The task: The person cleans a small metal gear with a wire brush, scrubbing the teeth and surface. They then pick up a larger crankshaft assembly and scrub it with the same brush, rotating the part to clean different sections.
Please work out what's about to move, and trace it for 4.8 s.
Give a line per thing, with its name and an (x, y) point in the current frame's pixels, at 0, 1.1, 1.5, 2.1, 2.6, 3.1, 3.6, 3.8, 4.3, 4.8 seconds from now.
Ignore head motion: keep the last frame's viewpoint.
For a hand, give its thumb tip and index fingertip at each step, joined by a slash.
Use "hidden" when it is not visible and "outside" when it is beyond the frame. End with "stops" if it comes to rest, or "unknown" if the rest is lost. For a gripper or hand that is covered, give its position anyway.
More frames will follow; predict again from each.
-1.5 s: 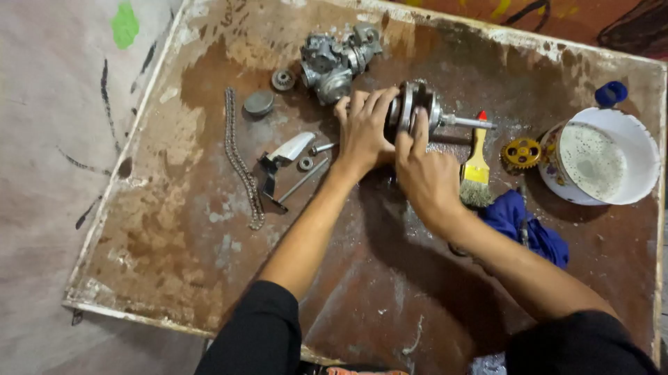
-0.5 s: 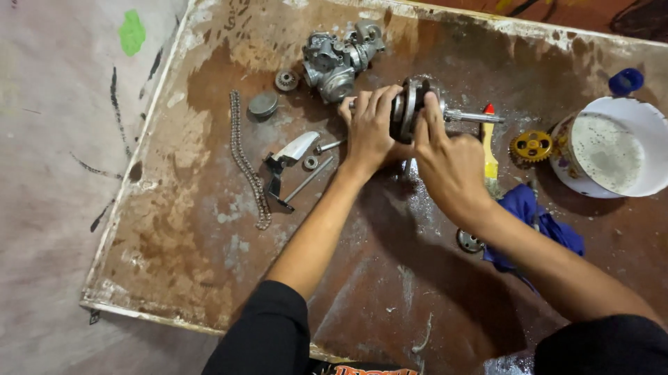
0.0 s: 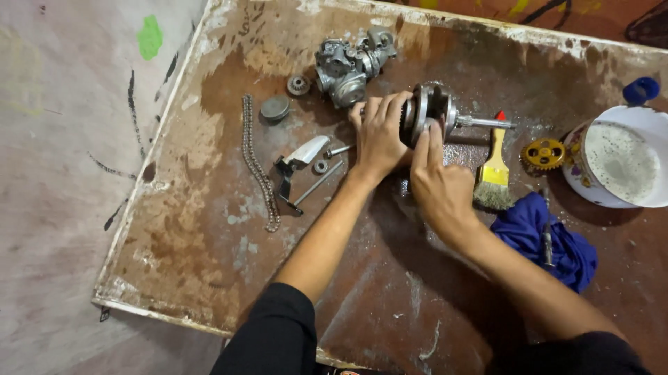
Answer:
piece of reddish sandpaper: (431, 123) (439, 116) (437, 122) (440, 112) (432, 122) (436, 108) (436, 114) (434, 117) (437, 115) (439, 123)
left hand: (427, 129)/(407, 92) (433, 149)/(410, 94) (438, 152)/(412, 94) (438, 151)/(409, 93) (425, 147)/(409, 92) (441, 149)/(408, 90) (433, 151)/(410, 94) (423, 133)/(412, 93) (433, 145)/(410, 92) (429, 146)/(409, 93)
right hand: (435, 154)/(436, 128) (440, 159)/(436, 121) (436, 166)/(436, 121) (429, 149)/(445, 115) (446, 160)/(443, 122) (435, 148)/(443, 109) (426, 147)/(442, 110) (422, 151)/(437, 115) (423, 153)/(441, 112) (431, 159)/(443, 122)

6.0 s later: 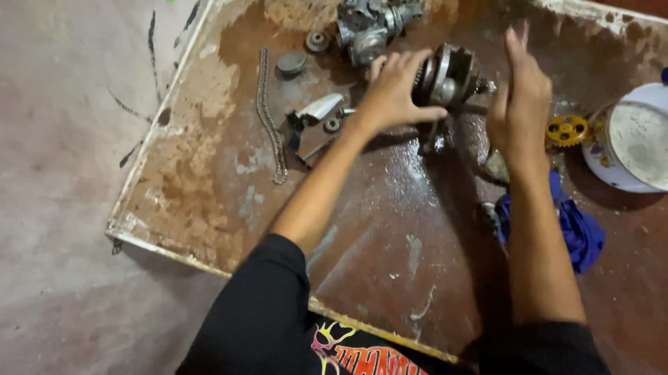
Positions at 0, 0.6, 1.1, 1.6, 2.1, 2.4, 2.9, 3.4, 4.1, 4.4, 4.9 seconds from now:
steel crankshaft with connecting rod: (449, 79) (458, 89) (459, 94) (456, 93) (457, 96) (455, 98) (456, 95) (451, 91) (430, 72) stops
small grey metal gear: (317, 42) (317, 42) (329, 75) (336, 89) (351, 96) (360, 99) (379, 127) (409, 118) (400, 113) (399, 117) (397, 124)
piece of reddish sandpaper: (521, 33) hidden hidden hidden hidden hidden hidden hidden (412, 96) (402, 107) (411, 110)
left hand: (443, 119)/(426, 50) (316, 65)/(314, 37) (327, 99)/(316, 51) (341, 106)/(312, 94) (347, 105)/(325, 89) (361, 117)/(359, 101) (374, 142)/(374, 115) (395, 109)/(408, 110) (381, 107)/(406, 92) (384, 113)/(409, 96) (379, 119)/(400, 103)
right hand: (511, 72)/(508, 42) (477, 69)/(475, 44) (476, 76)/(474, 54) (473, 75)/(470, 55) (473, 76)/(470, 59) (473, 77)/(469, 60) (474, 76)/(473, 57) (474, 73)/(476, 53) (416, 128)/(409, 103) (412, 136)/(398, 119) (419, 140)/(413, 118)

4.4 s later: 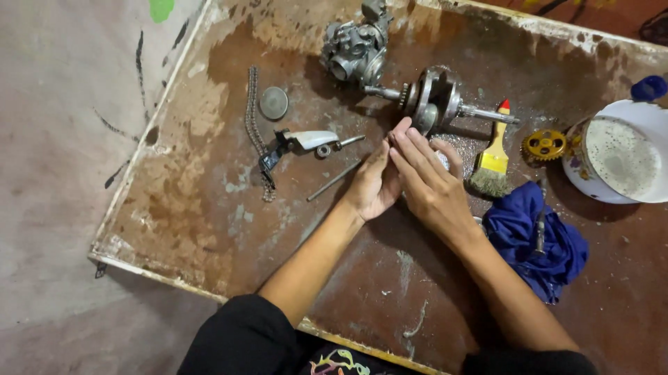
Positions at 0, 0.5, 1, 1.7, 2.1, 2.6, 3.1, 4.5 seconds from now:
small grey metal gear: (397, 147) (398, 154) (387, 177) (383, 175) (385, 180) (385, 181) (390, 184) (381, 180)
piece of reddish sandpaper: (400, 135) (410, 139) (412, 180) (404, 180) (401, 188) (395, 187) (400, 191) (417, 175)
left hand: (382, 141)/(407, 123) (376, 146)/(396, 128) (372, 150)/(396, 167) (368, 153)/(395, 172) (368, 156)/(394, 182) (367, 157)/(421, 166) (376, 162)/(423, 169) (411, 182)/(414, 172)
right hand: (411, 164)/(397, 147) (418, 168)/(412, 148) (419, 184)/(426, 181) (412, 184)/(414, 183) (395, 199)/(406, 186) (403, 197)/(403, 184) (404, 197)/(404, 191) (422, 183)/(430, 177)

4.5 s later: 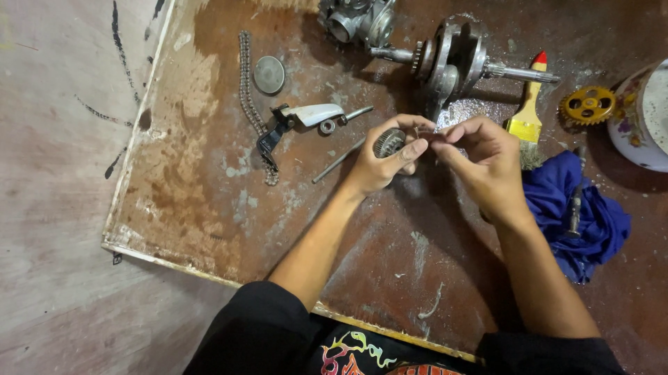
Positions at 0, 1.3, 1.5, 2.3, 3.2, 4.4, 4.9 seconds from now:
piece of reddish sandpaper: (431, 136) (430, 130) (424, 133) (435, 144) (440, 119) (434, 131) (431, 140)
left hand: (424, 146)/(428, 132) (427, 150)/(428, 146) (418, 148)/(425, 147) (419, 147)/(427, 147) (419, 137)/(413, 132) (414, 134)/(403, 103) (423, 158)/(425, 137)
right hand: (438, 146)/(447, 138) (440, 137)/(442, 121) (429, 151)/(433, 124) (441, 150)/(440, 141) (469, 139)/(467, 129) (468, 142)/(460, 128) (450, 138)/(449, 128)

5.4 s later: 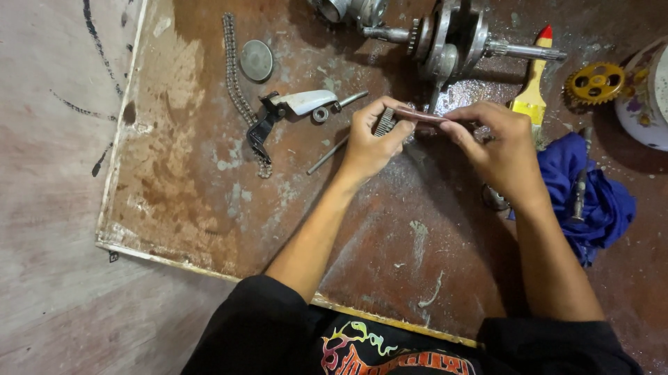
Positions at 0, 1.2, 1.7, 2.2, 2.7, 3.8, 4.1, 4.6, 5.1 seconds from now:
small grey metal gear: (384, 122) (377, 122) (377, 121) (390, 131) (393, 127) (403, 136) (395, 139) (392, 138) (384, 128)
piece of reddish sandpaper: (421, 117) (419, 114) (425, 122) (430, 127) (425, 132) (423, 137) (432, 125) (427, 127) (424, 124)
left hand: (414, 122)/(412, 117) (406, 115)/(406, 116) (405, 118)/(415, 111) (423, 128)/(426, 124) (373, 99)/(408, 121) (416, 139)/(416, 132) (427, 139)/(428, 129) (421, 133)/(419, 132) (412, 125)/(413, 132)
right hand: (448, 131)/(451, 121) (427, 139)/(434, 125) (441, 125)/(439, 122) (434, 137)/(433, 123) (427, 140)/(427, 123) (429, 142)/(428, 135) (440, 128)/(440, 124) (436, 132)/(438, 126) (435, 132)/(431, 122)

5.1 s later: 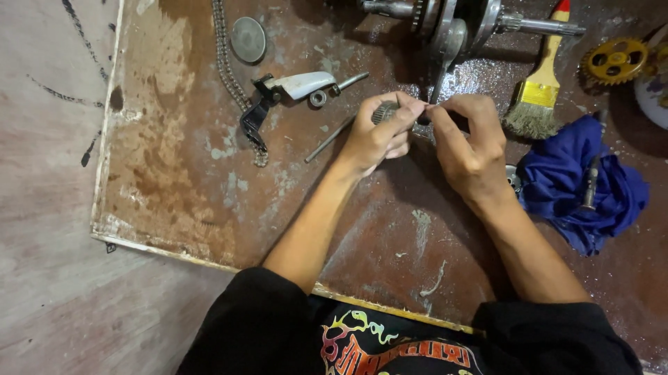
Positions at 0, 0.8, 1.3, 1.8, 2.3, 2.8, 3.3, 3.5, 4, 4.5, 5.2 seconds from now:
small grey metal gear: (385, 114) (399, 129) (402, 130) (402, 134) (401, 134) (410, 128) (413, 120) (412, 107) (411, 115) (406, 131) (395, 120)
piece of reddish sandpaper: (428, 109) (441, 122) (420, 129) (416, 128) (414, 132) (420, 142) (432, 128) (431, 114) (416, 119) (414, 144) (405, 142)
left hand: (415, 110)/(416, 118) (434, 125)/(435, 123) (395, 99)/(410, 117) (403, 112)/(409, 120) (397, 114)/(405, 118) (408, 124)/(415, 120) (427, 128)/(417, 101) (425, 121)/(426, 84) (398, 106)/(412, 113) (395, 127)/(405, 116) (387, 122)/(394, 105)
right hand: (440, 117)/(436, 107) (446, 130)/(442, 122) (430, 139)/(427, 132) (426, 140)/(426, 133) (421, 144)/(419, 137) (422, 153)/(426, 143) (432, 136)/(429, 129) (437, 120)/(439, 113) (414, 132)/(416, 124) (418, 139)/(414, 160) (410, 149)/(412, 141)

